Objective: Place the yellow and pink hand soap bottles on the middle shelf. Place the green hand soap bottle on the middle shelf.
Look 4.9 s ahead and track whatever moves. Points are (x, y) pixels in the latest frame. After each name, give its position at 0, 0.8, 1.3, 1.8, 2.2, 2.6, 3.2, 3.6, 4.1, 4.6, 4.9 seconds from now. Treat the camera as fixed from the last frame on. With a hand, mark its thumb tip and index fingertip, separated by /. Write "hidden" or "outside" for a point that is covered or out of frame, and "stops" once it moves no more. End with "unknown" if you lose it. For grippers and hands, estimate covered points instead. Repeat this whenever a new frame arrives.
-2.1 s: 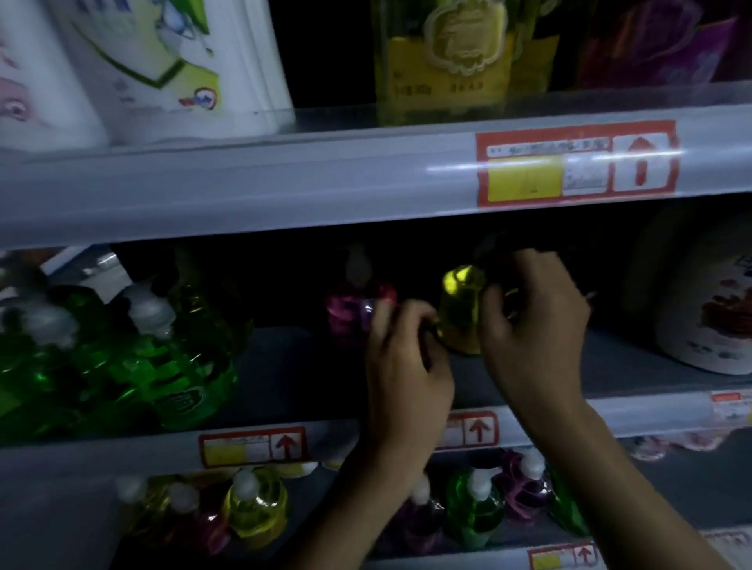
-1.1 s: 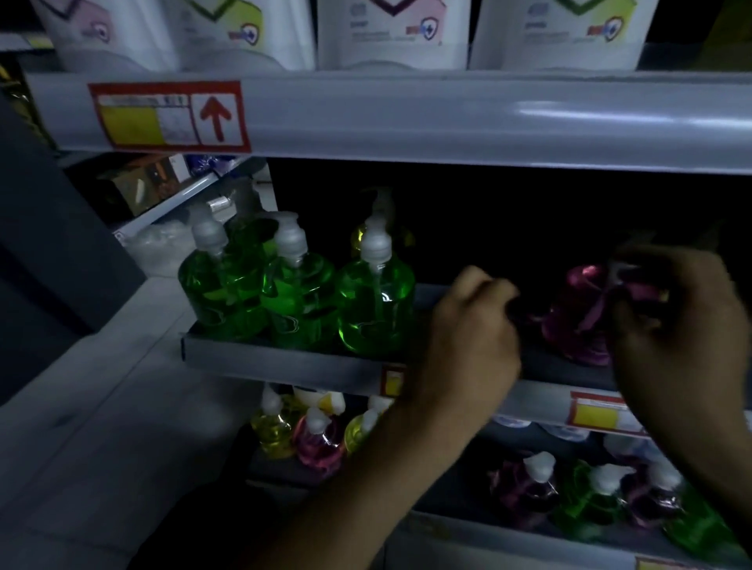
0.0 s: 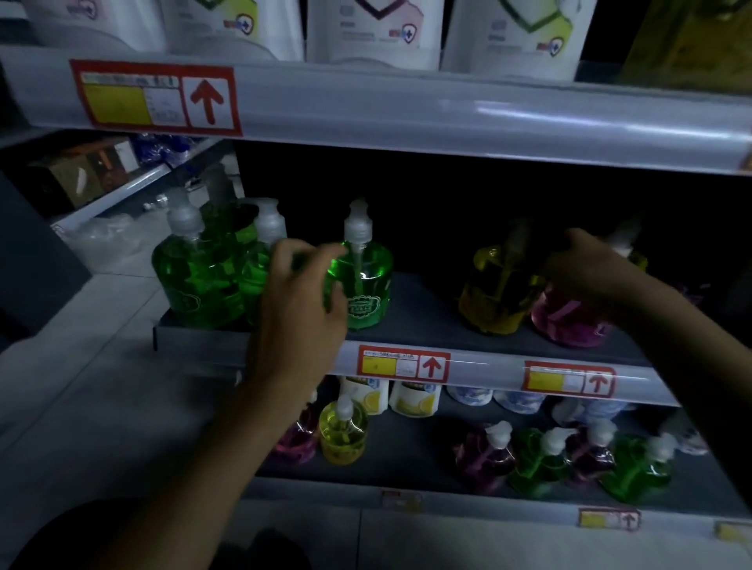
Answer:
green hand soap bottle: (360, 284) (346, 259) (360, 253) stops
green hand soap bottle: (261, 276) (292, 237) (292, 247) stops
green hand soap bottle: (541, 463) (541, 463) (541, 463) (541, 463) (549, 460) (578, 477) (475, 392) (361, 320) (349, 309) (330, 283) (287, 282)
left hand: (338, 283)/(342, 239) (292, 262)/(308, 225) (354, 372)/(352, 380) (509, 489)/(514, 491) (547, 473)/(536, 443) (554, 510)/(557, 443) (483, 461)/(481, 398) (384, 375)/(340, 290) (357, 366)/(310, 292) (166, 265)/(170, 252) (204, 259)/(175, 219)
right hand: (535, 266)/(529, 271) (357, 269)/(351, 216) (429, 360)/(419, 350) (581, 492)/(575, 478) (543, 449)/(563, 447) (579, 452)/(590, 458) (524, 301)/(496, 298) (345, 321)/(369, 255) (340, 322)/(362, 254) (310, 302)/(340, 227) (266, 303)/(280, 223)

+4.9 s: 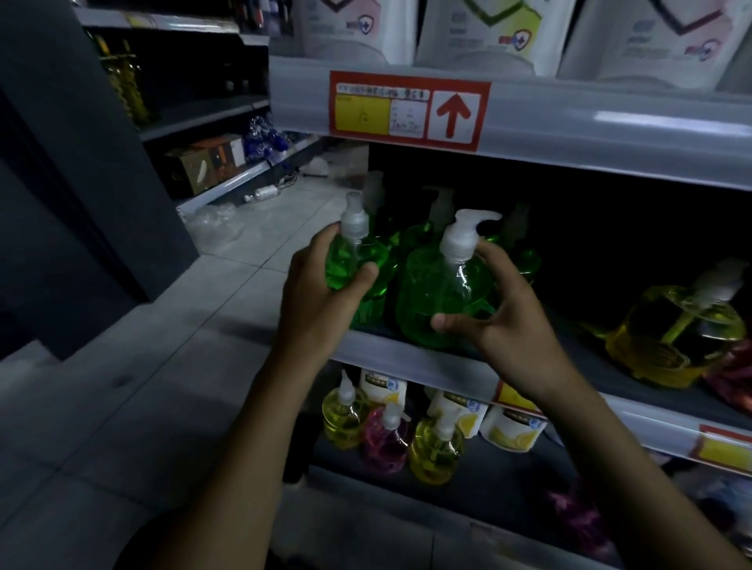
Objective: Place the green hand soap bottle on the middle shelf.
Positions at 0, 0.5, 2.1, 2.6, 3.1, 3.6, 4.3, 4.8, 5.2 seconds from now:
green hand soap bottle: (447, 296) (428, 296) hidden hidden (426, 299) (426, 299) (430, 294) (427, 290) (430, 297)
green hand soap bottle: hidden hidden outside outside outside (705, 369) (543, 324) (497, 310) (500, 309)
left hand: (371, 263)/(346, 221) (368, 266)/(347, 228) outside outside outside outside/(728, 301) (441, 281)/(452, 244) (445, 314)/(466, 251) (532, 341)/(560, 277)
right hand: (429, 316)/(456, 238) (415, 311)/(435, 239) outside outside outside (746, 364)/outside (550, 335)/(574, 264) (486, 319)/(520, 250) unknown

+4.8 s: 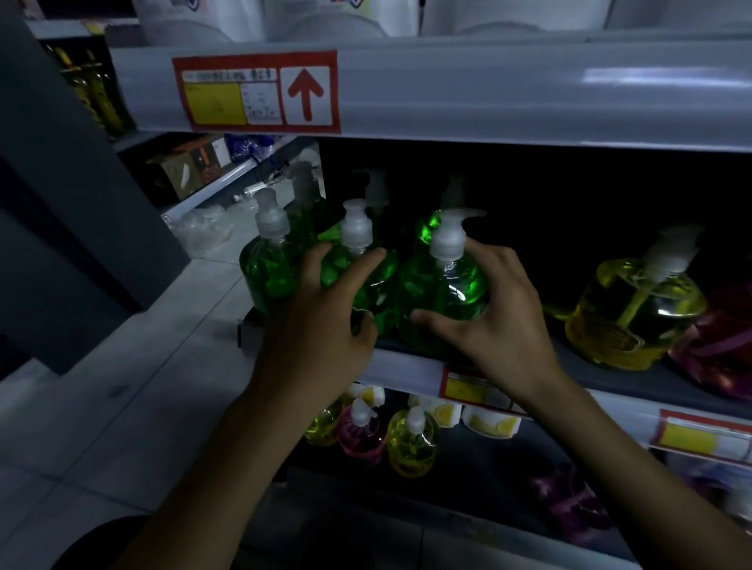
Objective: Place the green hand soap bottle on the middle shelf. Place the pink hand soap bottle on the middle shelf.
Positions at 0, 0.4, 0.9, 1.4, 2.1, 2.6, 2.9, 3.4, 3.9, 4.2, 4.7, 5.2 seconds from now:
pink hand soap bottle: (719, 347) (719, 347) (719, 347) (719, 347) outside (688, 341) (669, 340) (579, 326) (563, 320) (544, 312) (524, 315) (522, 311)
yellow hand soap bottle: (632, 314) (632, 314) (632, 314) (634, 316) (634, 305) (673, 278) stops
left hand: (371, 311)/(385, 242) (461, 334)/(482, 262) (471, 308)/(478, 291) (596, 323)/(623, 252) (657, 335)/(693, 264) (658, 328)/(700, 282) (636, 342)/(657, 304) (535, 342)/(576, 275) (501, 361)/(527, 288) (497, 360)/(525, 308) (478, 349)/(509, 278) (568, 454)/(569, 452)

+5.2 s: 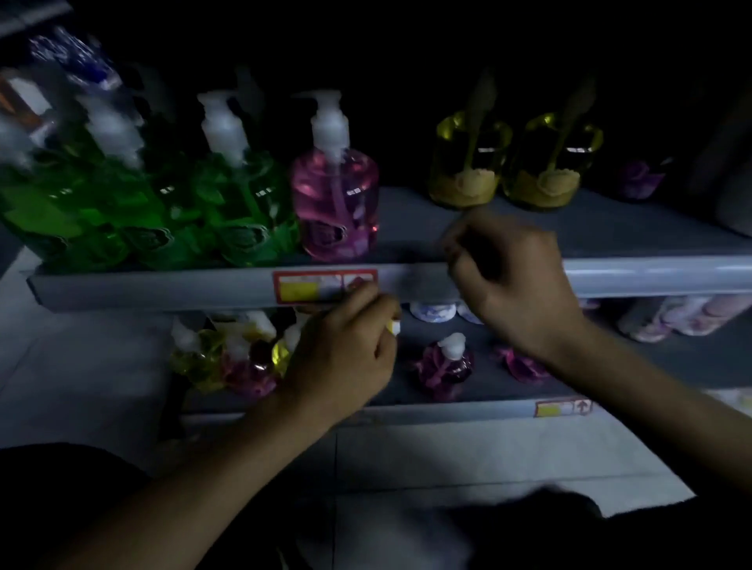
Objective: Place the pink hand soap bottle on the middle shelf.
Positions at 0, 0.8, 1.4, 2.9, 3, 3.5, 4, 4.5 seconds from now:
pink hand soap bottle: (444, 370) (456, 371) (487, 331) (427, 201) stops
pink hand soap bottle: (640, 168) (640, 168) (640, 168) (640, 168) (643, 168) (657, 165) (676, 188) (543, 194)
left hand: (384, 320)/(389, 319) (451, 403)/(458, 351) (495, 393)/(516, 355) (429, 202)/(450, 161) (525, 207)/(557, 169) (641, 177)/(641, 174) (648, 246)/(650, 161) (539, 276)/(526, 176)
right hand: (455, 256)/(440, 248) (462, 358)/(466, 335) (529, 240)/(525, 221) (548, 181)/(545, 146) (658, 180)/(648, 175) (670, 187)/(684, 161) (665, 207)/(726, 149) (545, 221)/(588, 151)

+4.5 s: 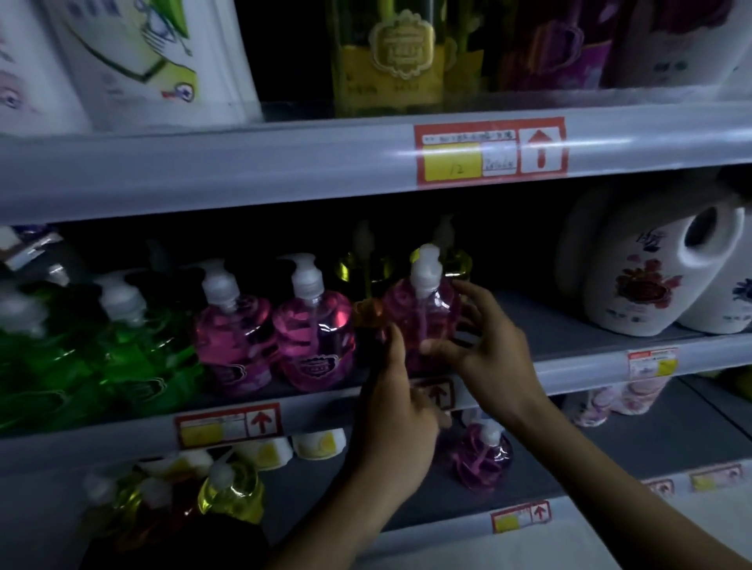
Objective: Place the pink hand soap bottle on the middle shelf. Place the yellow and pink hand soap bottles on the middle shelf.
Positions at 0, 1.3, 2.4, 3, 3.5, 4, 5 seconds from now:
yellow hand soap bottle: (451, 266) (451, 266) (451, 266) (451, 266) (451, 266) (451, 266) (426, 261)
pink hand soap bottle: (421, 320) (389, 332) stops
pink hand soap bottle: (562, 45) (562, 45) (557, 68) (663, 14) (531, 321) (484, 315) (461, 322)
yellow hand soap bottle: (388, 53) (336, 5) (306, 58) stops
yellow hand soap bottle: (466, 53) (453, 35) (401, 53) stops
left hand: (423, 397)/(395, 311) (345, 42)/outside (525, 31)/(544, 4) outside (551, 344)/(493, 281) (483, 334)/(449, 277) unknown
right hand: (420, 347)/(445, 285) (433, 50)/outside (600, 51)/outside outside (570, 350)/(581, 271) (511, 335)/(513, 277) (455, 266)/(453, 276)

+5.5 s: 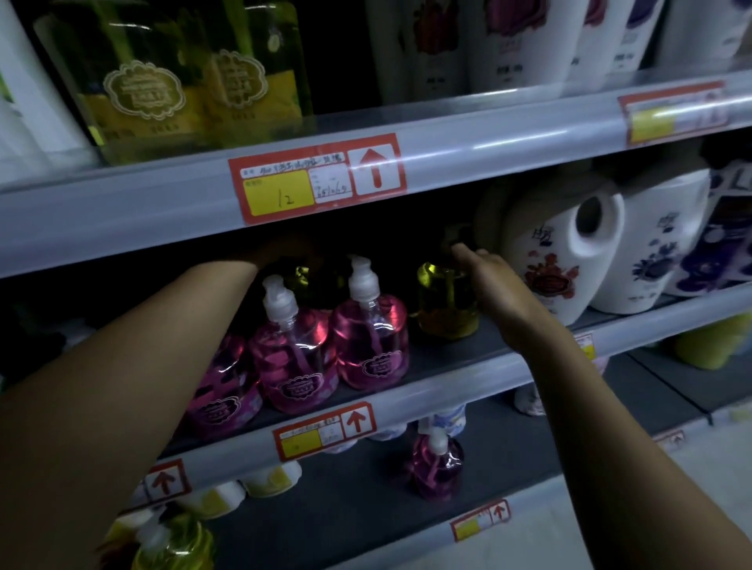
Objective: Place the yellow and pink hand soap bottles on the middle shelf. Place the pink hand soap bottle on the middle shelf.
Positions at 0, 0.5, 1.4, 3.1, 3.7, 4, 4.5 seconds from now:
yellow hand soap bottle: (448, 300) (518, 305) hidden hidden hidden hidden hidden
right hand: (447, 242)/(434, 264) (521, 282)/(503, 258) unknown

